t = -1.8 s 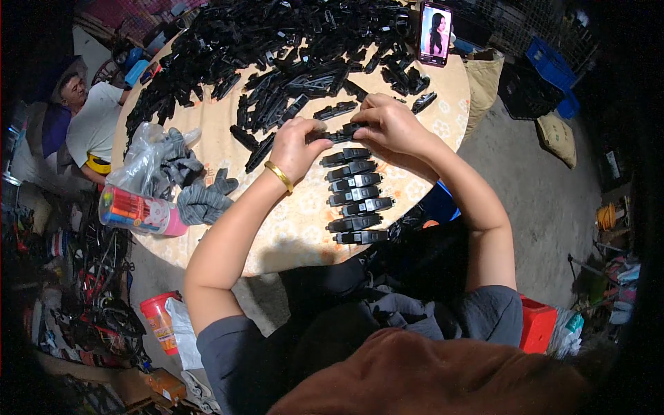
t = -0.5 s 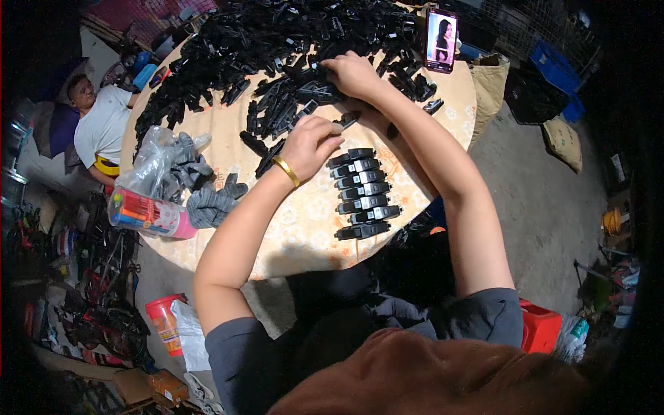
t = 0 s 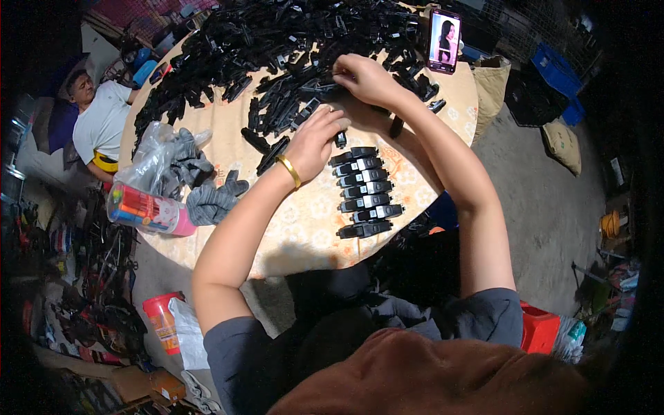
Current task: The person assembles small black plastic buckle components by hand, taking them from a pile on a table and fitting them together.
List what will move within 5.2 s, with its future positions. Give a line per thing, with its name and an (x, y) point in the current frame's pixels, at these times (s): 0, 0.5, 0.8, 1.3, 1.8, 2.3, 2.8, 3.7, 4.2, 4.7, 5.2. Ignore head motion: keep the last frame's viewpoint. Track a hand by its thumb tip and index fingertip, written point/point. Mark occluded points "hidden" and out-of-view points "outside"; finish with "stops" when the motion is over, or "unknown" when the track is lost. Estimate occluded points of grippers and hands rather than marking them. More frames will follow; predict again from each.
black plastic buckle: (339, 135) (337, 142) (342, 139) (348, 147) (376, 169) stops
black plastic buckle: hidden hidden hidden hidden (314, 115) (345, 140) (348, 141) (351, 141) (367, 158) stops
black plastic buckle: hidden hidden hidden hidden hidden hidden hidden hidden hidden (338, 123) (353, 142)
left hand: (328, 137)/(345, 123) (339, 149)/(330, 135) (331, 151)/(325, 138) (347, 155)/(339, 145) (313, 127)/(317, 113) (339, 145)/(342, 125) (343, 147)/(342, 134) (342, 148)/(339, 140) (344, 146)/(342, 140) (332, 133)/(336, 113) (347, 148)/(351, 135)
right hand: (336, 77)/(333, 70) (353, 140)/(351, 132) (365, 137)/(359, 125) (358, 147)/(354, 137) (334, 63)/(331, 57) (346, 101)/(350, 88) (363, 134)/(357, 125) (363, 147)/(358, 134) (332, 109)/(330, 97) (354, 57)/(349, 55) (328, 76)/(336, 66)

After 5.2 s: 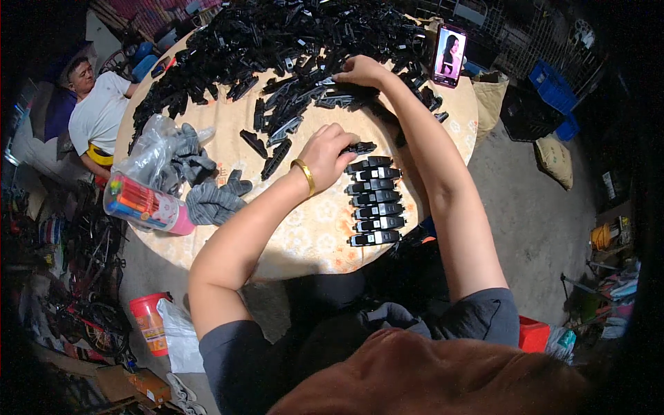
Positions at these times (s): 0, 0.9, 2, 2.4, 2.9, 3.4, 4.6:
black plastic buckle: (358, 148) (345, 139) (366, 157) (350, 188) stops
black plastic buckle: hidden hidden hidden hidden hidden (332, 139) (346, 156)
left hand: (351, 155)/(356, 142) (328, 146)/(323, 134) (348, 164)/(343, 150) (308, 129)/(305, 108) (327, 143)/(324, 124) (329, 146)/(334, 127) (335, 166)/(329, 154)
right hand: (333, 83)/(342, 73) (366, 148)/(363, 135) (349, 126)/(349, 120) (367, 60)/(364, 58) (377, 93)/(377, 87) (376, 148)/(370, 137) (368, 159)/(365, 144)

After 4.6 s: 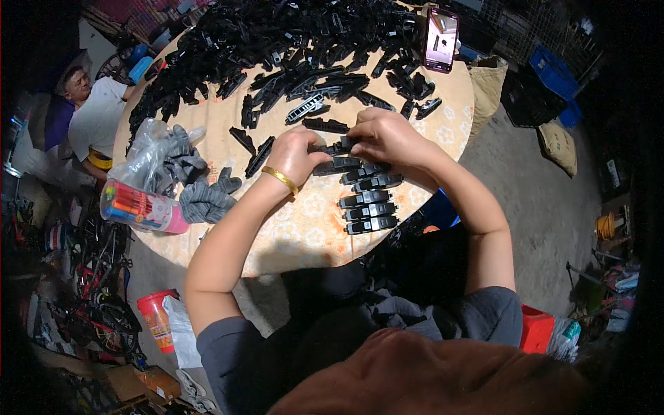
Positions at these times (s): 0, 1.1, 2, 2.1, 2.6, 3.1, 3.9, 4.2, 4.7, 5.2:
black plastic buckle: (334, 148) (342, 162) stops
black plastic buckle: (325, 126) (325, 126) (319, 132) (317, 130) (319, 128) (328, 139) (332, 159) stops
black plastic buckle: hidden hidden hidden hidden hidden hidden hidden (304, 108) (317, 120) (315, 126)
small black buckle clip: hidden hidden (321, 103) (321, 114) (332, 119) hidden hidden hidden hidden hidden
left hand: (324, 158)/(318, 147) (337, 172)/(333, 146) (313, 142)/(310, 125) (310, 139)/(309, 125) (308, 137)/(300, 127) (318, 146)/(311, 140) (324, 129)/(316, 117) (309, 117)/(301, 96) (305, 132)/(306, 126) (306, 134)/(301, 124)
right hand: (357, 150)/(353, 135) (352, 151)/(347, 143) (326, 99)/(317, 91) (326, 110)/(319, 107) (340, 124)/(334, 111) (335, 147)/(330, 132) (321, 132)/(312, 111) (332, 119)/(328, 106) (342, 128)/(334, 113) (336, 127)/(331, 112)

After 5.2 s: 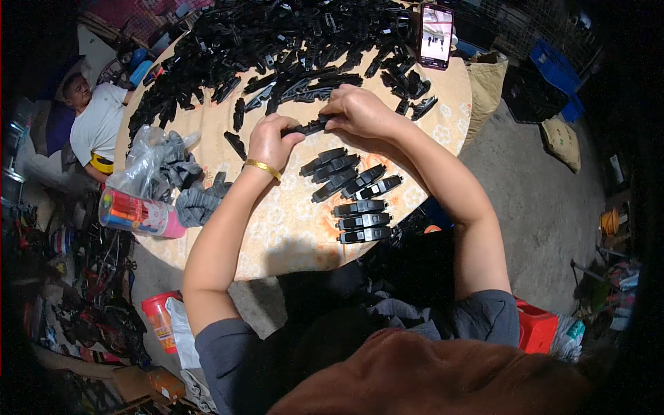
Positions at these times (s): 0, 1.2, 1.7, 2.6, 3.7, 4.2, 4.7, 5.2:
black plastic buckle: (308, 129) (326, 153) stops
black plastic buckle: hidden hidden hidden hidden hidden (314, 140) (305, 140) (299, 142)
left hand: (299, 137)/(294, 127) (279, 62)/(263, 69) (309, 51)/(292, 44) (281, 69)/(277, 43) (290, 135)/(294, 124) (306, 130)/(308, 127) (299, 129)/(298, 127) (293, 156)/(285, 135)
right hand: (329, 128)/(325, 114) (349, 91)/(341, 73) (343, 94)/(337, 74) (323, 121)/(315, 105) (313, 92)/(299, 79) (314, 97)/(313, 93) (307, 98)/(303, 99) (300, 92)/(295, 86)

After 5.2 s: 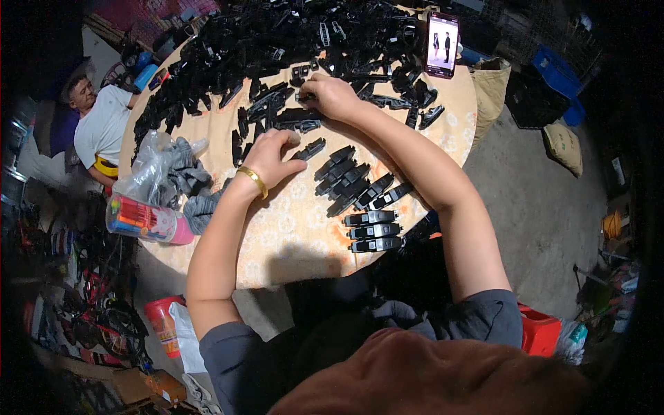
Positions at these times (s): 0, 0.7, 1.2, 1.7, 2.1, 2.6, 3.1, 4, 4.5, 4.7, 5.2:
black plastic buckle: (308, 150) (318, 151) (315, 147) (315, 145) (315, 145) (327, 160) stops
left hand: (302, 164)/(294, 143) (310, 160)/(310, 147) (312, 157)/(306, 145) (310, 157)/(300, 148) (315, 157)/(307, 148) (308, 142)/(301, 125) (301, 143)/(300, 125) (301, 143)/(294, 133) (304, 142)/(297, 132) (309, 143)/(302, 134) (309, 142)/(299, 134)
right hand: (309, 100)/(303, 94) (314, 99)/(292, 98) (331, 137)/(322, 121) (342, 143)/(337, 130) (331, 149)/(326, 137) (310, 106)/(302, 97) (304, 101)/(296, 93) (329, 128)/(326, 116) (324, 137)/(318, 125) (323, 139)/(317, 122) (318, 138)/(318, 123)

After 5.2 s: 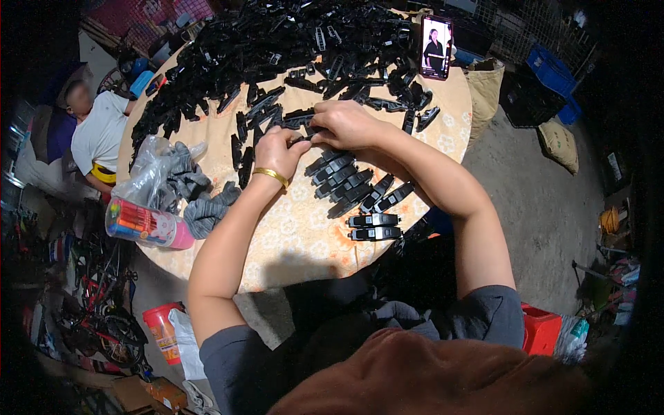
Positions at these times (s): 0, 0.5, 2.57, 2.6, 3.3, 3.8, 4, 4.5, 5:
black plastic buckle: (302, 138) (308, 136) (323, 157) stops
black plastic buckle: hidden hidden (305, 136) (305, 136) (307, 138) (320, 140) stops
black plastic buckle: hidden hidden (297, 114) (297, 114) (297, 114) (297, 114) (297, 114) (307, 127) (305, 137)
small black buckle clip: hidden hidden hidden hidden hidden hidden hidden (316, 105) (331, 119)
left hand: (307, 145)/(297, 137) (303, 146)/(291, 144) (303, 144)/(303, 134) (303, 146)/(301, 135) (307, 148)/(298, 139) (319, 150)/(308, 142) (322, 146)/(313, 139) (308, 137)/(308, 113) (304, 141)/(302, 128)
right hand: (316, 141)/(316, 126) (325, 126)/(329, 114) (319, 137)/(309, 123) (317, 138)/(307, 124) (316, 146)/(310, 129) (304, 73)/(286, 68) (310, 77)/(289, 76) (325, 108)/(311, 95) (334, 126)/(322, 112)

